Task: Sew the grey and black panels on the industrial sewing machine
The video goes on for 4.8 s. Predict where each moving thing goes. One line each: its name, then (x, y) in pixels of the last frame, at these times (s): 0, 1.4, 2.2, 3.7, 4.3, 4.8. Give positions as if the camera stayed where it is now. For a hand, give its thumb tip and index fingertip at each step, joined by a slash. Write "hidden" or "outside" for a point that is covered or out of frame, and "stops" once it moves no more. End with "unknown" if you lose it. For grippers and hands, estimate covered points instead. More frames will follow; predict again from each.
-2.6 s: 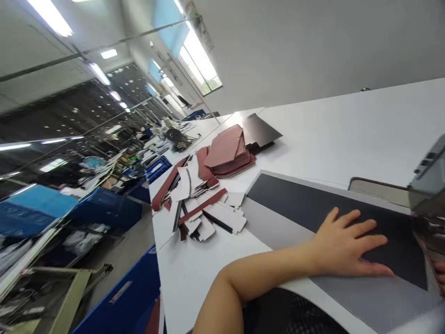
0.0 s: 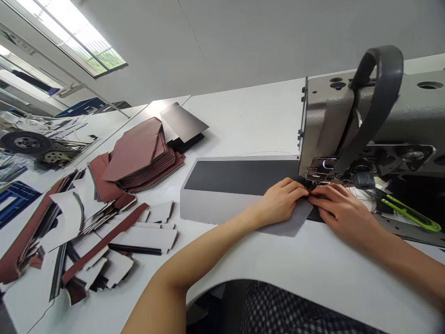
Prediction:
grey and black panel: (247, 193) (247, 193) (244, 193) (242, 193) (245, 187) (245, 184)
left hand: (296, 198)/(310, 196) (307, 213)/(310, 212) (299, 203)/(302, 203) (305, 210)/(309, 200) (305, 204)/(306, 197) (304, 197)/(306, 191)
right hand: (319, 206)/(306, 203) (321, 199)/(313, 204) (313, 194)/(311, 200) (325, 197)/(312, 194) (327, 201)/(310, 195) (327, 201)/(314, 196)

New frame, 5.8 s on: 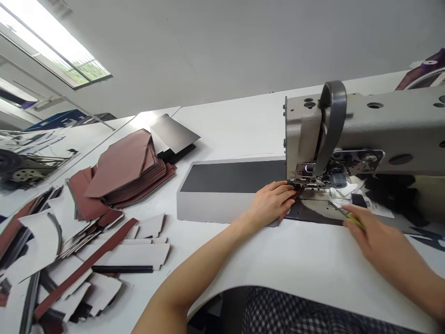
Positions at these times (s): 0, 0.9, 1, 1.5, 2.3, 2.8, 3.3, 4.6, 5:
grey and black panel: (235, 190) (236, 191) (236, 191) (238, 188) (238, 188) (237, 190) (234, 223) (236, 218) (233, 199)
green thread snips: (352, 218) (328, 210) (325, 209) (315, 206) (363, 212) (375, 227) stops
left hand: (294, 200)/(296, 194) (294, 201)/(296, 195) (294, 201)/(296, 195) (294, 199)/(296, 193) (294, 196)/(295, 192) (295, 197)/(296, 193) (296, 201)/(296, 193) (289, 215)/(299, 215) (288, 198)/(295, 198)
right hand: (350, 221)/(345, 210) (323, 207)/(306, 194) (323, 207)/(306, 193) (328, 214)/(319, 200) (362, 227)/(355, 205) (347, 236)/(332, 217) (310, 213)/(298, 208) (314, 214)/(299, 217) (313, 209)/(297, 201)

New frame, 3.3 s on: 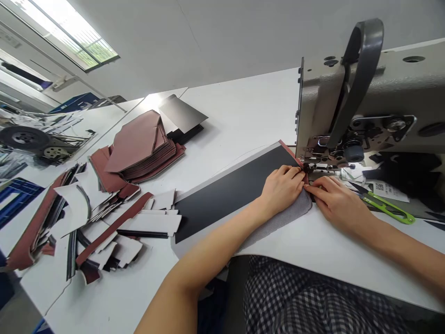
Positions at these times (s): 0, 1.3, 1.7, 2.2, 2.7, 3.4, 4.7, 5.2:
grey and black panel: (240, 199) (242, 196) (240, 178) (243, 168) (244, 167) (241, 165) (263, 231) (262, 220)
left hand: (303, 182)/(304, 175) (295, 194)/(304, 196) (295, 179)/(302, 180) (293, 168)/(302, 170) (292, 166)/(301, 167) (289, 174)/(302, 173) (295, 180)/(298, 170) (249, 147)/(240, 152)

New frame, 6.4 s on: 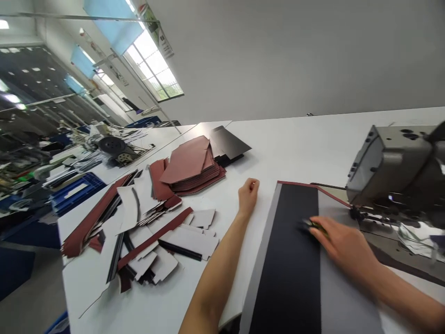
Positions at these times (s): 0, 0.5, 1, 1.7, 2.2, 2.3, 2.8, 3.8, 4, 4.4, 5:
grey and black panel: (306, 260) (306, 260) (306, 260) (306, 260) (318, 296) (316, 296) (314, 294) (310, 267) (307, 268) (307, 267) (307, 252)
green thread snips: (312, 225) hidden hidden outside stops
small black tab: hidden hidden hidden (408, 306) (367, 245) (366, 245) (366, 244) (362, 224) (366, 226) (365, 227) (356, 216)
right hand: (315, 227)/(313, 222) outside outside (426, 329)/(407, 292) (372, 245)/(374, 258) (370, 239)/(371, 254) (368, 242)/(369, 250) (384, 241)/(368, 230) (414, 227)/(411, 226) (400, 251)/(392, 237) (368, 238)/(357, 221)

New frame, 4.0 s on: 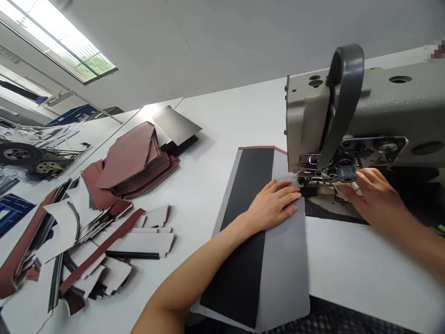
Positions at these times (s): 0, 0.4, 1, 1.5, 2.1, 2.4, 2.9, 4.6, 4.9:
grey and black panel: (257, 241) (256, 241) (257, 227) (260, 215) (263, 210) (263, 218) (262, 212) (261, 194) (261, 194)
small black tab: (309, 191) (308, 192) (302, 183) hidden hidden hidden hidden hidden hidden
white printed label: hidden hidden hidden hidden (328, 189) (300, 191) (298, 190) (289, 171) (289, 171)
small black tab: hidden hidden hidden hidden hidden hidden hidden (337, 229) (317, 241)
left hand: (297, 208)/(300, 197) (296, 209)/(300, 196) (295, 199)/(299, 188) (294, 184)/(297, 178) (320, 209)/(328, 203) (298, 197)/(301, 198) (296, 204)/(298, 194) (326, 234)/(332, 229) (315, 235)/(318, 232)
right hand: (342, 184)/(343, 183) (331, 208)/(323, 198) (310, 201)/(303, 188) (316, 213)/(303, 211) (363, 195)/(359, 195) (345, 215)/(336, 204) (318, 198)/(307, 194) unknown

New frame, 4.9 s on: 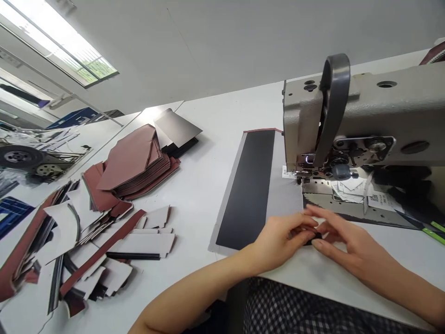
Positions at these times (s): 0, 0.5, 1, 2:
grey and black panel: (261, 193) (263, 192) (262, 191) (264, 176)
small black tab: (314, 238) (301, 192) (303, 190) hidden
left hand: (313, 233)/(316, 230) (293, 192)/(296, 188) (300, 214)/(301, 195) (297, 194)/(296, 183)
right hand: (317, 238)/(306, 215) (310, 188)/(312, 194) (310, 187)/(313, 193) (320, 192)/(310, 191)

